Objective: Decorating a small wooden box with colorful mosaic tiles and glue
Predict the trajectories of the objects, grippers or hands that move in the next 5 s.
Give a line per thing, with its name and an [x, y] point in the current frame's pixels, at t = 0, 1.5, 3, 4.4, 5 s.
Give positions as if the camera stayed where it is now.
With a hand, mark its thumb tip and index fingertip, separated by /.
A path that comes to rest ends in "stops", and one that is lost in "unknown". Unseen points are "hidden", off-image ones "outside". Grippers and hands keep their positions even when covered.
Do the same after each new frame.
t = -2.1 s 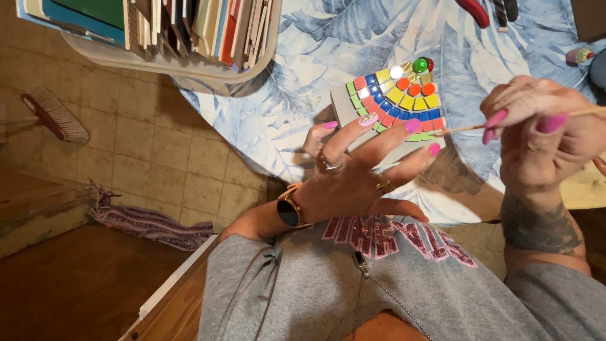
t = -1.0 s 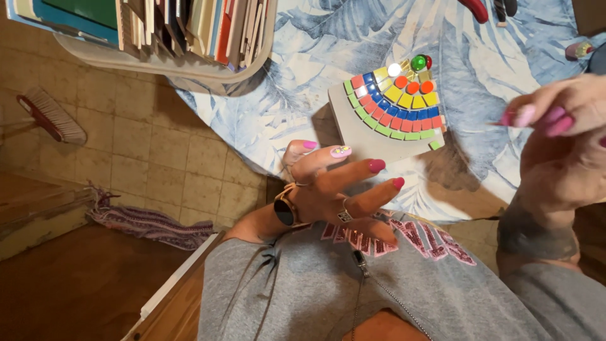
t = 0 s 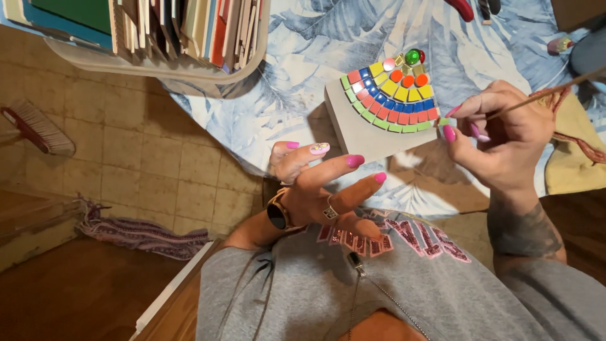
white wooden box with mosaic tiles: [383, 110] [383, 110] [390, 125] [388, 127] [365, 128]
long wooden skewer: [535, 98] [534, 81] [556, 137] [581, 200] [532, 165]
small light green mosaic tile: [443, 121] [435, 122] [441, 143] [448, 161] [360, 164]
left hand: [379, 253]/[382, 182] [371, 232]/[375, 169] [384, 177]/[318, 87] [382, 180]/[319, 79] [326, 183]/[242, 77]
right hand: [446, 118]/[456, 110] [438, 120]/[448, 112] [602, 148]/[547, 134] [574, 211]/[545, 183] [543, 162]/[532, 167]

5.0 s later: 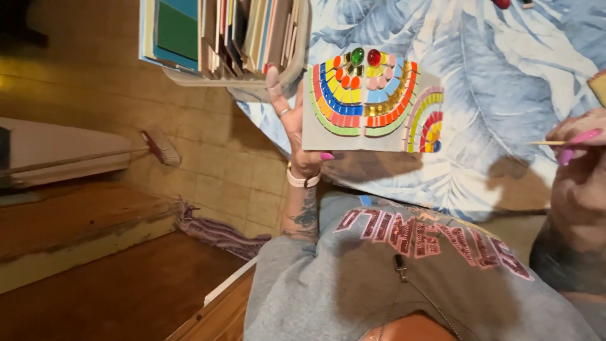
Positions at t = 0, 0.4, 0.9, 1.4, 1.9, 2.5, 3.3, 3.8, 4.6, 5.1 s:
white wooden box with mosaic tiles: [367, 106] [382, 97] [395, 103] [396, 105] stops
long wooden skewer: [573, 143] [577, 139] [550, 156] [542, 164] [535, 139] [536, 143] [539, 166] [538, 171] [523, 150] [525, 153]
small light green mosaic tile: [356, 133] [426, 113] [428, 113] [427, 114] [424, 116] [424, 116] [427, 117] [428, 117] [422, 119] [424, 122]
left hand: [330, 151]/[268, 71] [381, 144]/[291, 72] [398, 145]/[306, 89] [394, 147]/[311, 78] [392, 146]/[309, 78] [391, 148]/[307, 80] [392, 148]/[313, 77] [394, 149]/[308, 83] [388, 148]/[305, 90] [388, 151]/[317, 84]
right hand: [586, 138]/[573, 146] [543, 136]/[516, 131] [498, 140]/[483, 128] [483, 139]/[467, 133] [486, 127]/[473, 122] [488, 131]/[473, 127] [481, 145]/[467, 136] [477, 145]/[466, 135] [469, 135]/[459, 131] [469, 136]/[456, 132]

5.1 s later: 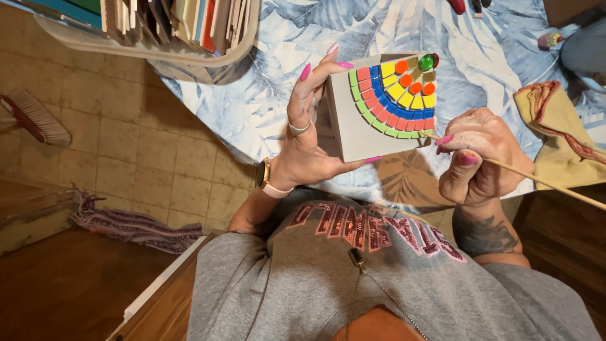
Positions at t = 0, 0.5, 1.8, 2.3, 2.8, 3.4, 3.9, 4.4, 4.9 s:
white wooden box with mosaic tiles: [382, 107] [381, 107] [381, 110] [378, 110] [377, 110] [377, 112] [373, 114] [374, 116] [389, 127]
long wooden skewer: [518, 171] [518, 182] [500, 197] [498, 195] [485, 191] [480, 181] [468, 183] [499, 162] [552, 139]
small light green mosaic tile: [429, 134] [428, 133] [425, 136] [424, 136] hidden hidden hidden hidden [435, 159]
left hand: [374, 158]/[309, 76] [379, 157]/[324, 72] [375, 161]/[306, 79] [376, 160]/[308, 74] [373, 160]/[329, 72] [373, 161]/[321, 77] [370, 160]/[296, 80] [373, 164]/[310, 76] [384, 180]/[323, 91]
right hand: [467, 150]/[443, 140] [466, 159]/[443, 146] [446, 165]/[428, 153] [441, 161]/[425, 153] [427, 158]/[410, 150] [420, 154]/[402, 145] [410, 153]/[395, 147] [534, 189]/[460, 154] [584, 145]/[549, 145]

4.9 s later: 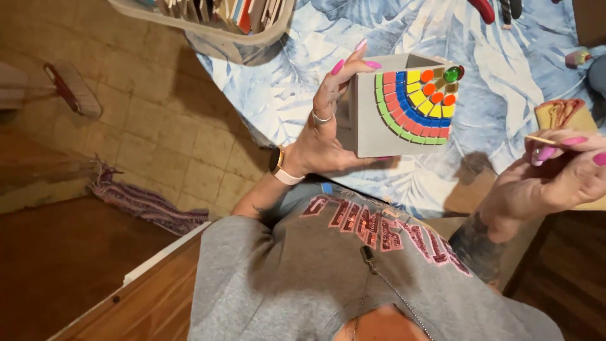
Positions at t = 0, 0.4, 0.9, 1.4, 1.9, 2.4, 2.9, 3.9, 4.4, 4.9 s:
white wooden box with mosaic tiles: [401, 107] [399, 107] [383, 102] [383, 103] [383, 105] [383, 105] [378, 107] [384, 105] stops
long wooden skewer: [563, 145] [541, 115] [471, 101] [473, 116] [473, 113] [478, 124] [468, 149] [490, 149] [474, 173] [483, 170]
left hand: [391, 163]/[344, 63] [390, 157]/[344, 74] [383, 159]/[348, 92] [383, 159]/[348, 94] [384, 161]/[346, 96] [381, 163]/[348, 93] [381, 159]/[347, 94] [382, 159]/[344, 89] stops
right hand: [595, 152]/[560, 152] [541, 112]/[519, 112] [423, 100]/[412, 91] [414, 104]/[404, 103] [416, 101]/[406, 90] [426, 111]/[416, 107] [398, 111]/[395, 109] [416, 127]/[427, 152] [401, 128]/[398, 125] [415, 137]/[410, 140]

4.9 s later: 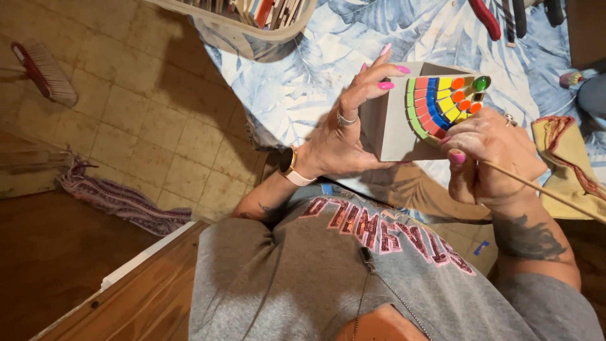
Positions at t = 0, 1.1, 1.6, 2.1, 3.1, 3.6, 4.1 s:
white wooden box with mosaic tiles: [422, 112] [427, 113] [435, 117] [438, 116] [442, 114] [446, 118] [448, 124]
long wooden skewer: [521, 180] [526, 200] [539, 219] [551, 208] [553, 213] [562, 183] [571, 154]
small light green mosaic tile: hidden hidden hidden [477, 149] [481, 148] [485, 153] [493, 154]
left hand: [409, 164]/[385, 93] [410, 162]/[386, 88] [416, 161]/[393, 93] [419, 164]/[394, 91] [424, 164]/[399, 87] [428, 169]/[404, 86] [434, 172]/[397, 115]
right hand: [454, 144]/[442, 147] [460, 153]/[447, 152] [472, 164]/[461, 161] [495, 167]/[479, 164] [500, 165]/[486, 160] [537, 121]/[521, 139] [498, 141]/[538, 133]

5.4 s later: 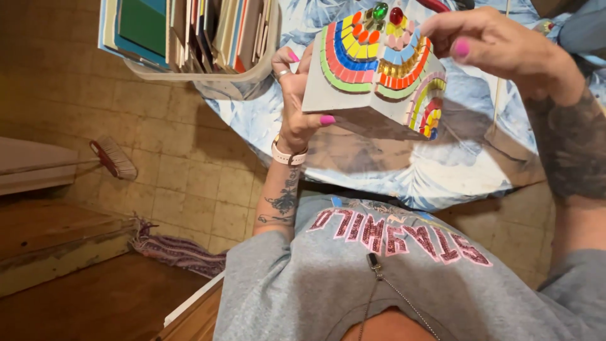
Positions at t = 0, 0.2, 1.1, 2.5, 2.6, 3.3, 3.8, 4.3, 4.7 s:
white wooden box with mosaic tiles: [371, 74] [370, 75] [399, 74] [485, 99] [483, 102] [480, 106] [478, 108] [402, 41] [344, 24]
small light green mosaic tile: [366, 87] [376, 91] [445, 102] hidden hidden hidden hidden hidden hidden
left hand: [333, 115]/[295, 64] [335, 114]/[294, 63] [385, 127]/[320, 55] [368, 127]/[356, 116] [367, 127]/[356, 117] [361, 121]/[355, 118] [358, 118]/[354, 118] [333, 110]/[320, 98] [328, 105]/[319, 93]
right hand: [454, 50]/[418, 37] [440, 46]/[404, 48] outside/[399, 3] [473, 44]/[464, 40] [474, 44]/[466, 41] [471, 47]/[468, 43] [466, 51]/[466, 47] [437, 31]/[439, 27] [431, 22]/[434, 19]

